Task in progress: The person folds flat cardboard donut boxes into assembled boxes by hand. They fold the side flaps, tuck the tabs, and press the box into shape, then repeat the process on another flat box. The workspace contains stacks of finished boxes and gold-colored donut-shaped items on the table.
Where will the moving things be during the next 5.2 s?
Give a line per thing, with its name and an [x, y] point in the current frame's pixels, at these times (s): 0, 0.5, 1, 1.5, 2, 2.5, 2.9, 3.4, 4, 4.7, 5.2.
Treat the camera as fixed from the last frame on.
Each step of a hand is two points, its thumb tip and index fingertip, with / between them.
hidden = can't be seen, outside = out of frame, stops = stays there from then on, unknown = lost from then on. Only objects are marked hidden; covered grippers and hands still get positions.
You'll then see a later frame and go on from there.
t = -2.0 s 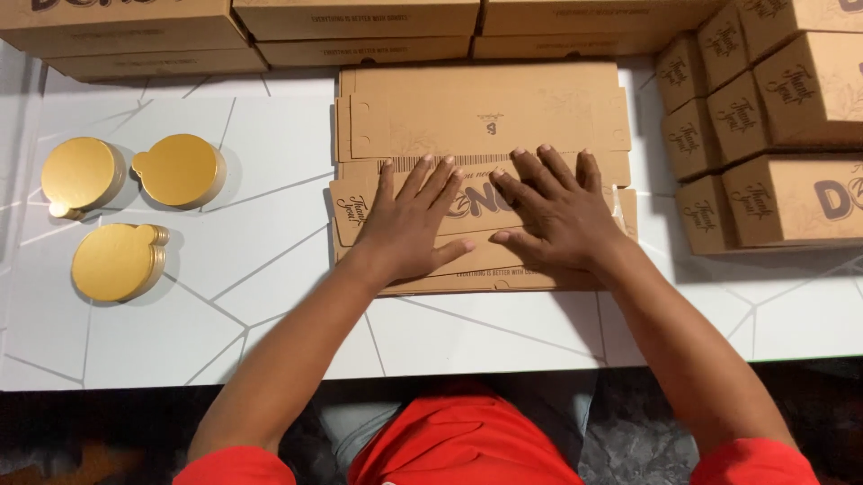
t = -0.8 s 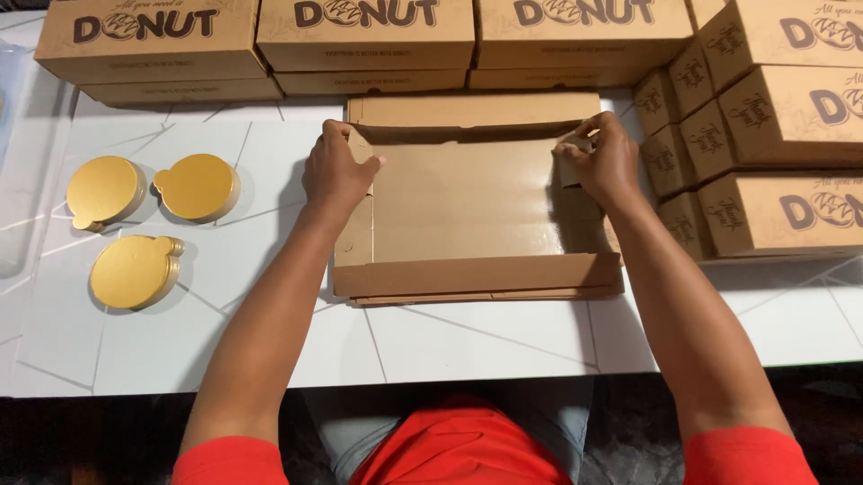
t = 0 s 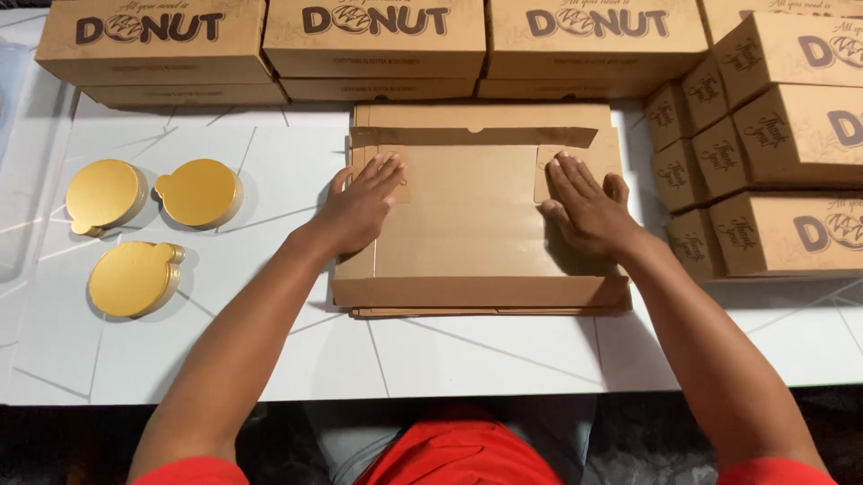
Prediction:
left hand: [388, 199]/[401, 172] [393, 190]/[404, 182] [403, 178]/[418, 169] [505, 199]/[504, 146] stops
right hand: [546, 204]/[553, 169] [549, 198]/[541, 171] [542, 193]/[539, 160] [552, 186]/[541, 157] [536, 191]/[526, 162] [556, 215]/[538, 185] [555, 214]/[538, 187] [554, 204]/[539, 182] [558, 180]/[550, 159] [554, 174]/[551, 140] [547, 162]/[545, 131]

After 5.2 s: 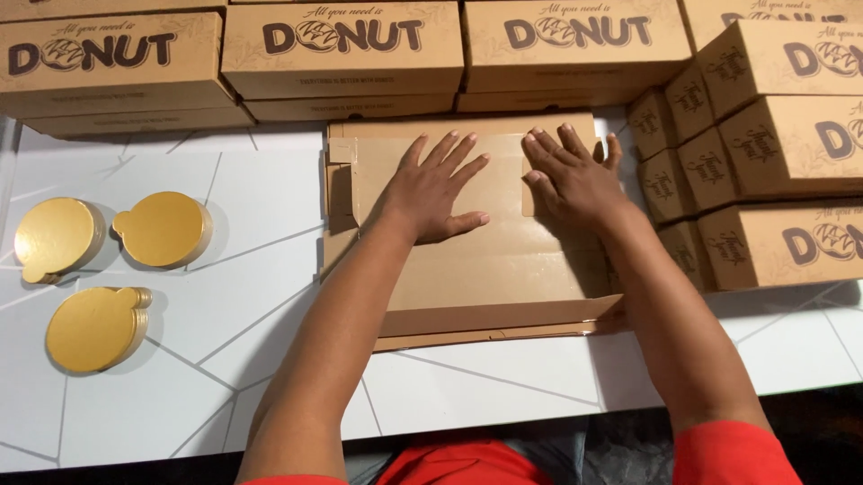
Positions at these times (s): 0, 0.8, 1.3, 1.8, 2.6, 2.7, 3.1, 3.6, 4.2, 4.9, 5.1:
left hand: [490, 217]/[482, 161] [397, 141]/[420, 136] [374, 176]/[372, 154] [381, 192]/[373, 146] [372, 185]/[369, 147] [376, 209]/[376, 171] [377, 200]/[376, 166] [371, 201]/[375, 169] [373, 180]/[367, 145] [342, 292]/[324, 237] [355, 272]/[330, 212]
right hand: [529, 174]/[525, 141] [522, 191]/[518, 159] [523, 192]/[517, 159] [523, 194]/[518, 161] [523, 194]/[516, 159] [522, 193]/[516, 160] [522, 195]/[515, 159] [522, 195]/[516, 159] [521, 195]/[517, 160] [540, 184]/[548, 139] [580, 213]/[592, 175]

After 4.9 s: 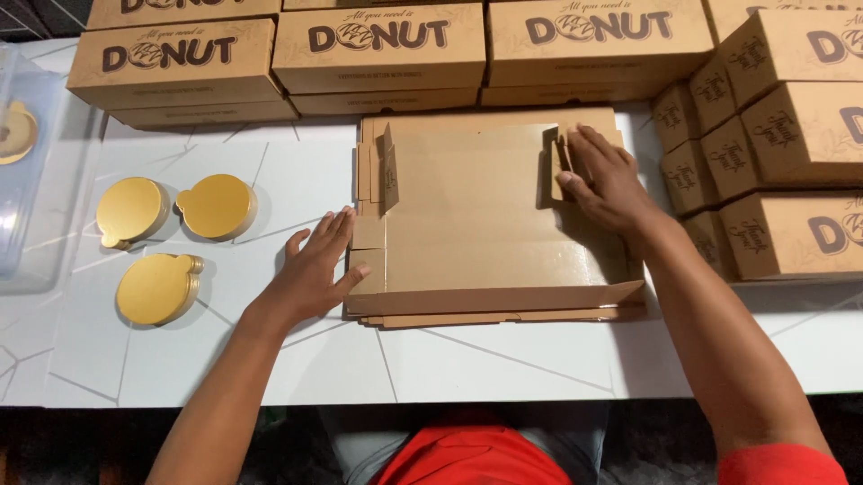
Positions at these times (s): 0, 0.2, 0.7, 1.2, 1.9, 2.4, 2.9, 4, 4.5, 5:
brown cardboard donut box blank: [483, 218] [485, 219] [483, 221] [478, 220] [480, 223] [481, 237] stops
left hand: [368, 267]/[354, 218] [380, 249]/[360, 194] [444, 235]/[433, 176] [442, 237]/[432, 177] [455, 256]/[443, 205] [477, 331]/[475, 238] [480, 329]/[475, 236] [481, 298]/[473, 237] [481, 299]/[475, 239] [418, 256]/[431, 239]
right hand: [561, 173]/[570, 131] [601, 203]/[614, 165] [596, 222]/[592, 208] [568, 250]/[553, 233] [570, 279]/[562, 245] [555, 284]/[561, 219] [573, 277]/[619, 242] [562, 292]/[550, 248] [568, 262]/[557, 221] [547, 262]/[538, 218]

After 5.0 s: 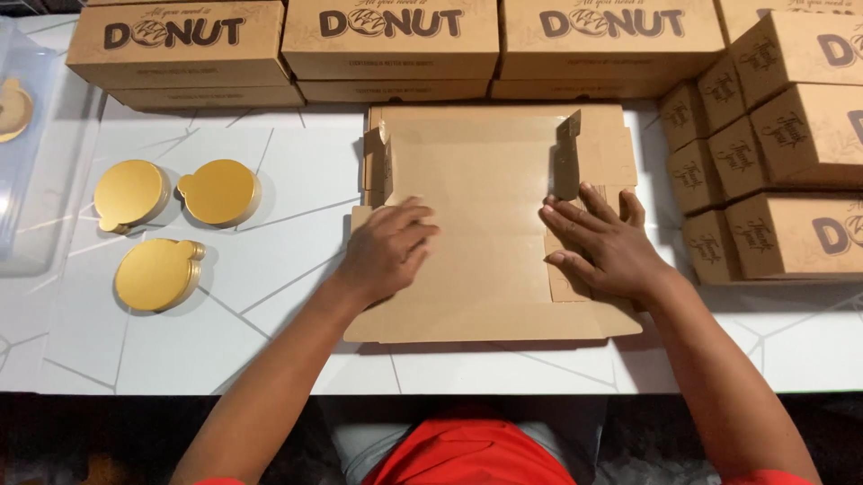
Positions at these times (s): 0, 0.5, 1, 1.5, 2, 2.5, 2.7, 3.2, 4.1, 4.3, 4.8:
brown cardboard donut box blank: [483, 226] [479, 227] [484, 233] [485, 234] [486, 233] [483, 230] [484, 228] [480, 208] stops
left hand: [425, 248]/[438, 231] [366, 217]/[378, 210] [370, 255]/[398, 241] [421, 292]/[422, 254] [409, 273]/[415, 241] [428, 295]/[423, 246] [427, 339]/[424, 256] [428, 288]/[424, 237] [430, 302]/[427, 245] stops
right hand: [553, 257]/[545, 213] [553, 258]/[544, 213] [553, 258]/[543, 214] [554, 259]/[544, 216] [552, 259]/[543, 216] [551, 256]/[543, 212] [549, 252]/[543, 211] [546, 224]/[539, 186] [635, 299]/[615, 234] [576, 314]/[569, 259] [554, 296]/[549, 248]

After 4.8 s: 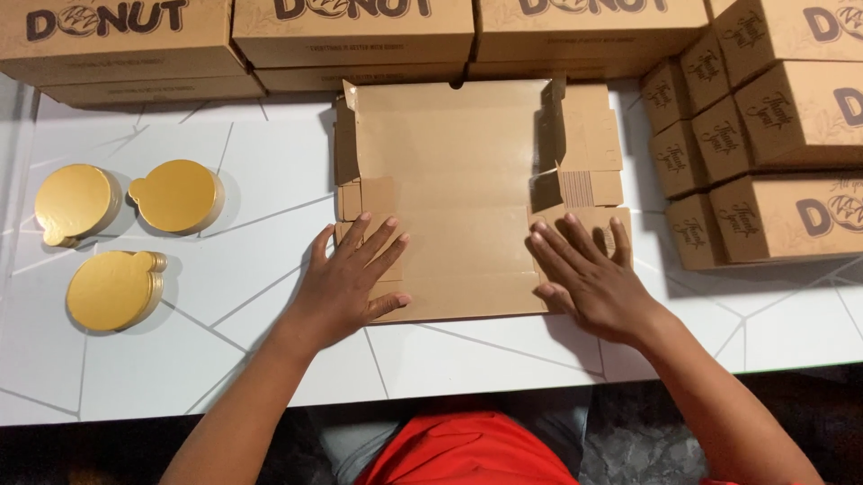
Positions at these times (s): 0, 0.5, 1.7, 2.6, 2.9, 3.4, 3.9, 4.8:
left hand: [409, 297]/[405, 243] [402, 356]/[399, 277] [459, 308]/[448, 250] [456, 301]/[446, 245] [389, 291]/[424, 269] [412, 301]/[386, 234] [383, 275]/[377, 242] [379, 166]/[367, 132]
right hand: [540, 288]/[534, 238] [545, 326]/[536, 259] [496, 299]/[498, 242] [497, 295]/[493, 248] [567, 270]/[571, 251] [551, 284]/[554, 237] [550, 265]/[572, 226] [550, 161]/[538, 152]

